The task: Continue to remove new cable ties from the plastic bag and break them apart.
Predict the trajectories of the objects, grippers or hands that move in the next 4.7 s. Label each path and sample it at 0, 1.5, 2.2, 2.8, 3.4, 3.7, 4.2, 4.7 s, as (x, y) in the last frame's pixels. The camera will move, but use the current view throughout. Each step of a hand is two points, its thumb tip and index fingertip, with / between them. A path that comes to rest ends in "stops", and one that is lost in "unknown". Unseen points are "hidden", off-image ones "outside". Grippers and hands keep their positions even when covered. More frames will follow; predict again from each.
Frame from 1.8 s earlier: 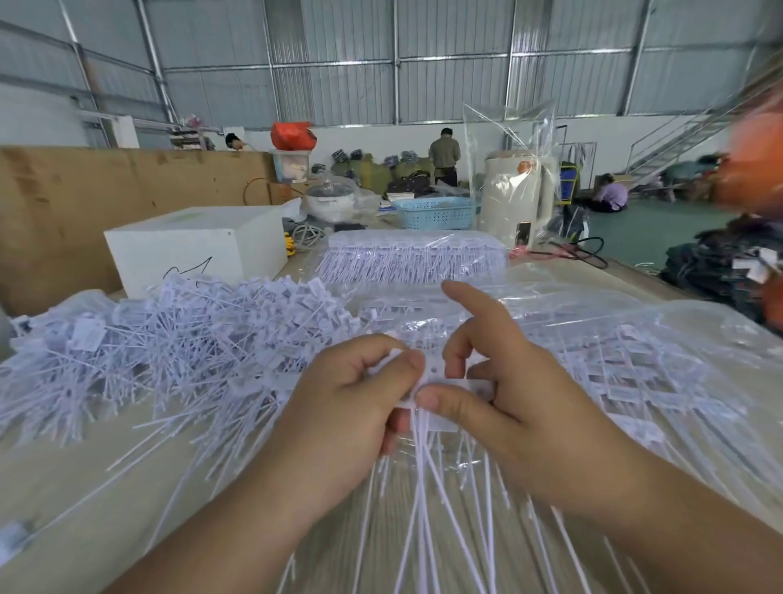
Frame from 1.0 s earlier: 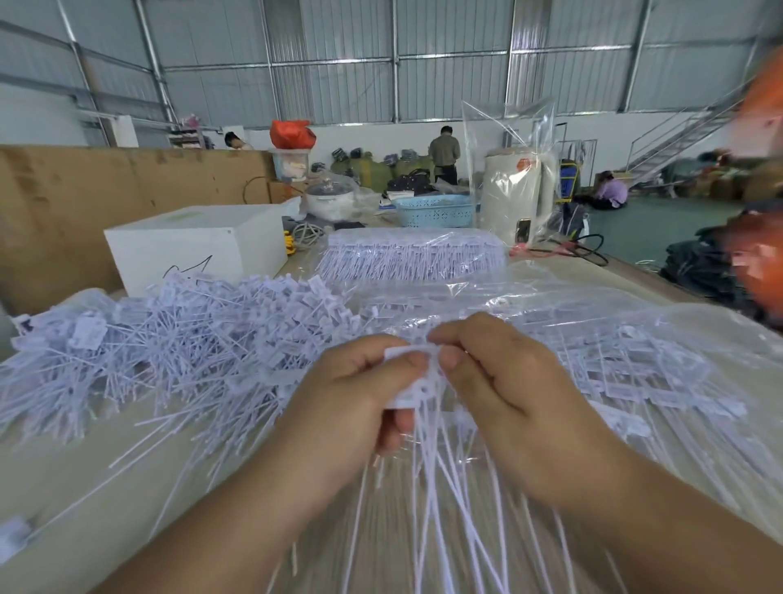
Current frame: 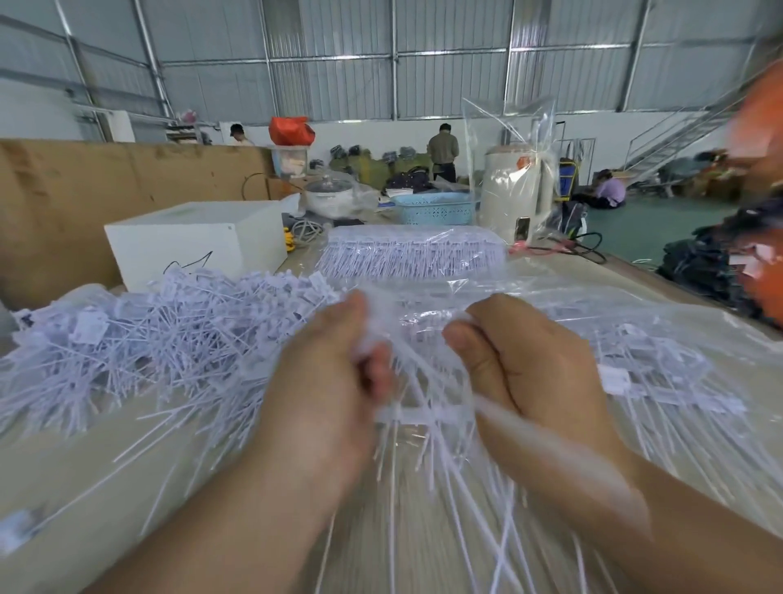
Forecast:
white tag cable ties (strip/bunch): (404, 343) (419, 349) (433, 369) (416, 371) (337, 321) (418, 356) (414, 355) (404, 351)
left hand: (351, 284)/(359, 303) (426, 328)/(430, 328) (461, 371)/(457, 360) (426, 356)/(425, 350) (333, 299)/(339, 304) (439, 342)/(435, 339) (428, 358)/(428, 336) (407, 328)/(405, 320)
right hand: (458, 315)/(472, 357) (426, 353)/(500, 390) (419, 414)/(419, 289) (440, 392)/(469, 421) (491, 293)/(533, 362) (422, 380)/(428, 309) (410, 400)/(409, 309) (430, 376)/(457, 404)

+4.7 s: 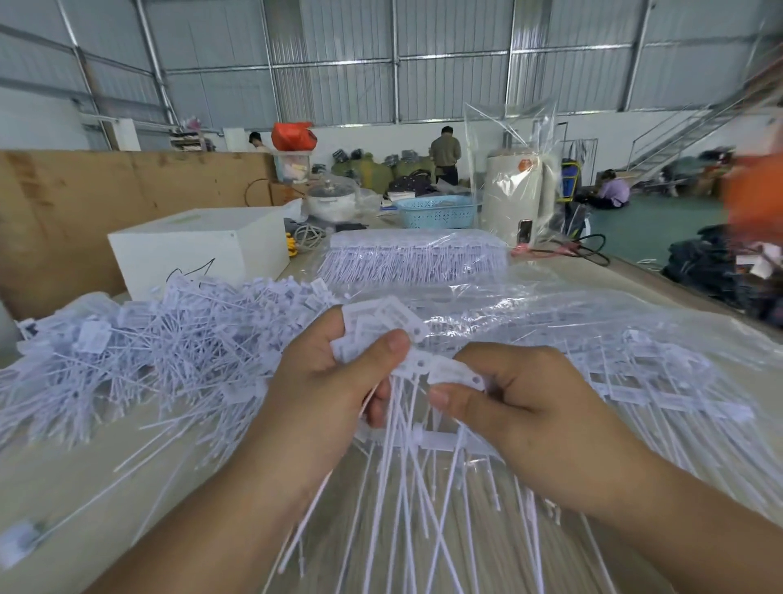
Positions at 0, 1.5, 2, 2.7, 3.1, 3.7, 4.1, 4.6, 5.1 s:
white tag cable ties (strip/bunch): (404, 361) (410, 366) (405, 363) (354, 334) (416, 345) (427, 359) (484, 320) (476, 327) (454, 311)
left hand: (406, 339)/(404, 331) (448, 377)/(426, 339) (406, 348)/(406, 345) (351, 313)/(345, 319) (415, 342)/(420, 336) (431, 339)/(416, 302) (552, 480)/(502, 349) (515, 427)/(503, 392) (475, 400)/(481, 414)
right hand: (430, 386)/(458, 415) (407, 412)/(424, 301) (433, 403)/(485, 440) (461, 346)/(472, 387) (433, 369)/(441, 321) (424, 353)/(397, 354) (490, 311)/(465, 313) (488, 310)/(468, 320) (472, 320)/(419, 340)

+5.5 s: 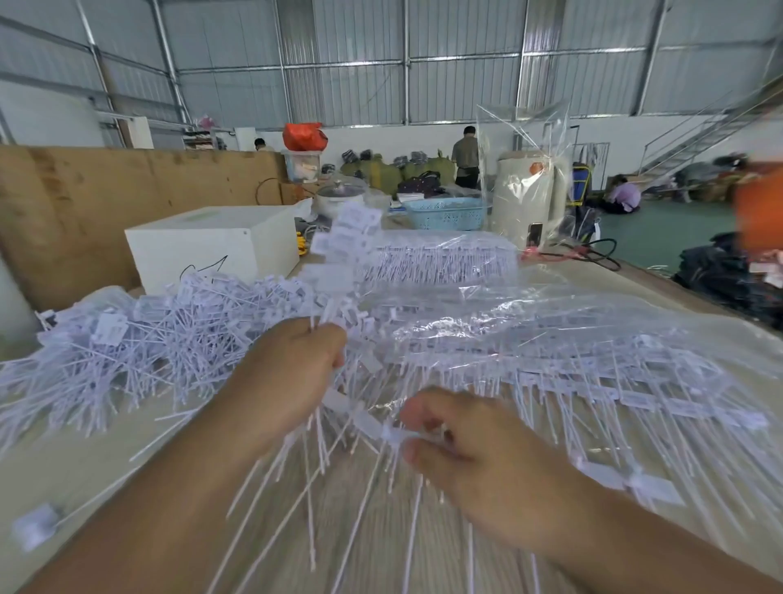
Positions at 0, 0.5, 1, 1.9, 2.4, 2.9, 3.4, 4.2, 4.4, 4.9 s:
white tag cable ties (strip/bunch): (336, 276) (295, 327) hidden hidden hidden hidden hidden hidden hidden hidden
white tag cable ties (strip/bunch): (410, 437) (426, 451) (431, 388) (440, 364) (445, 342) (452, 412) (464, 393) (456, 388) (459, 395) (441, 411)
left hand: (335, 333)/(331, 367) (305, 359)/(275, 363) (299, 358)/(313, 336) (313, 389)/(327, 393) (360, 367)/(363, 378) (401, 346)/(407, 360) (455, 462)/(404, 430) (451, 395)/(434, 397) (432, 414)/(444, 405) (446, 447)/(476, 427)
right hand: (399, 432)/(399, 433) (418, 446)/(414, 442) (487, 387)/(473, 382) (525, 363)/(512, 359) (522, 347)/(527, 350) (486, 367)/(459, 326) (460, 397)/(473, 409) (451, 405)/(433, 368) (457, 401)/(440, 346) (446, 432)/(452, 438)

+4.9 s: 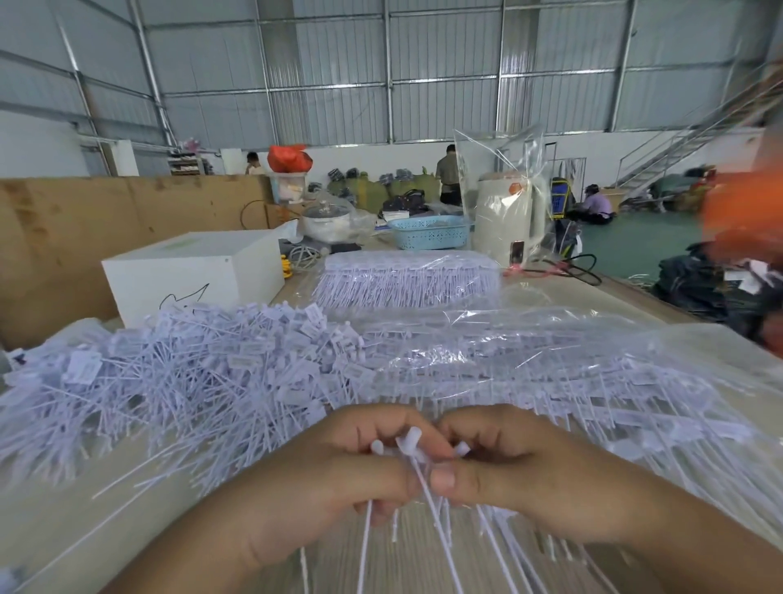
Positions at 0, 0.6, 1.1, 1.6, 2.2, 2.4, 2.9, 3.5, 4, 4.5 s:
white tag cable ties (strip/bunch): (418, 459) (421, 422) (418, 439) (418, 463) (396, 420) (419, 435) (414, 449) (395, 414) (414, 464) (403, 419)
left hand: (426, 495)/(457, 470) (455, 439)/(390, 441) (445, 486)/(441, 444) (432, 514)/(437, 487) (439, 432)/(415, 416) (439, 481)/(459, 425) (437, 496)/(434, 465) (442, 432)/(417, 419) (439, 509)/(468, 484) (424, 451)/(432, 405)
right hand: (427, 476)/(436, 478) (428, 415)/(453, 437) (425, 461)/(420, 357) (443, 453)/(456, 480) (465, 376)/(476, 394) (431, 449)/(414, 373) (438, 465)/(454, 475) (458, 403)/(461, 355) (423, 474)/(423, 454) (485, 337)/(515, 377)

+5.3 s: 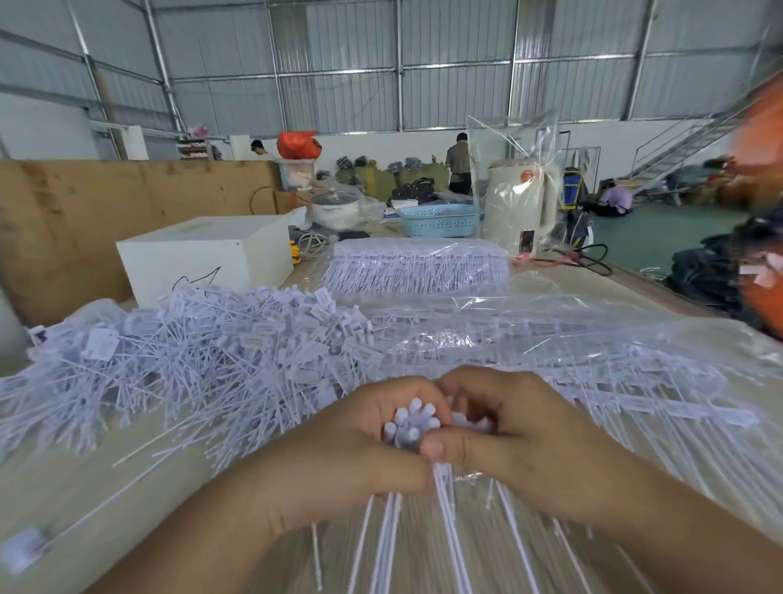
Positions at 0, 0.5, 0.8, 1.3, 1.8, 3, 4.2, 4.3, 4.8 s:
white tag cable ties (strip/bunch): (422, 431) (415, 409) (409, 385) (415, 413) (422, 415) (419, 431) (423, 443) (422, 424) (386, 384)
left hand: (426, 483)/(446, 455) (418, 464)/(422, 418) (419, 436)/(408, 395) (435, 457)/(437, 418) (451, 453)/(449, 430) (443, 462)/(447, 461) (455, 483)/(473, 468) (462, 453)/(467, 442) (436, 368)/(426, 356)
right hand: (424, 451)/(430, 420) (451, 403)/(492, 429) (423, 382)/(468, 415) (437, 411)/(429, 358) (442, 424)/(420, 368) (445, 447)/(496, 467) (436, 460)/(413, 409) (449, 431)/(447, 450) (484, 347)/(496, 359)

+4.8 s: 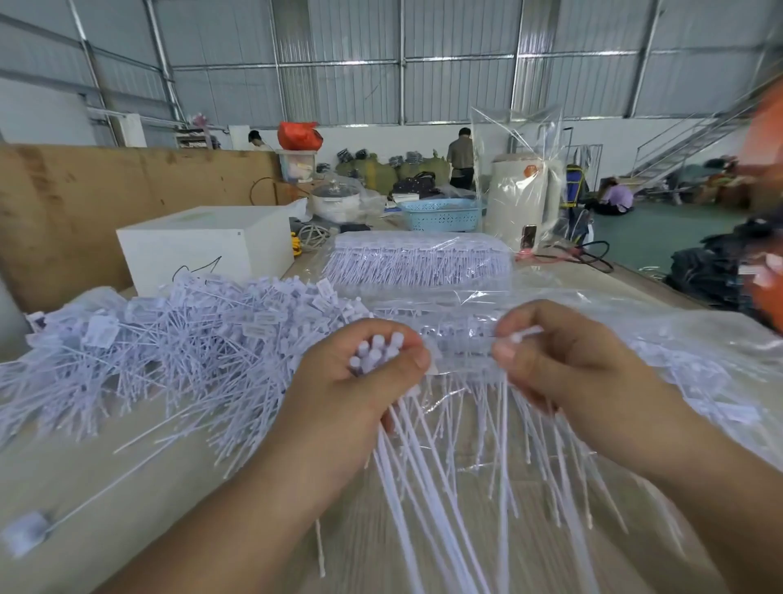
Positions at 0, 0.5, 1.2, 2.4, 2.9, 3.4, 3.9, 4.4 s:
white tag cable ties (strip/bunch): (391, 374) (433, 443) (394, 371) (416, 372) (438, 355) (374, 334) (300, 320) (311, 338)
left hand: (442, 359)/(433, 346) (468, 476)/(491, 447) (427, 363)/(429, 339) (431, 384)/(446, 336) (477, 383)/(419, 297) (428, 344)/(447, 370) (294, 327)/(278, 356) (325, 363)/(311, 335)
right hand: (491, 337)/(502, 351) (448, 440)/(434, 416) (503, 316)/(512, 332) unknown

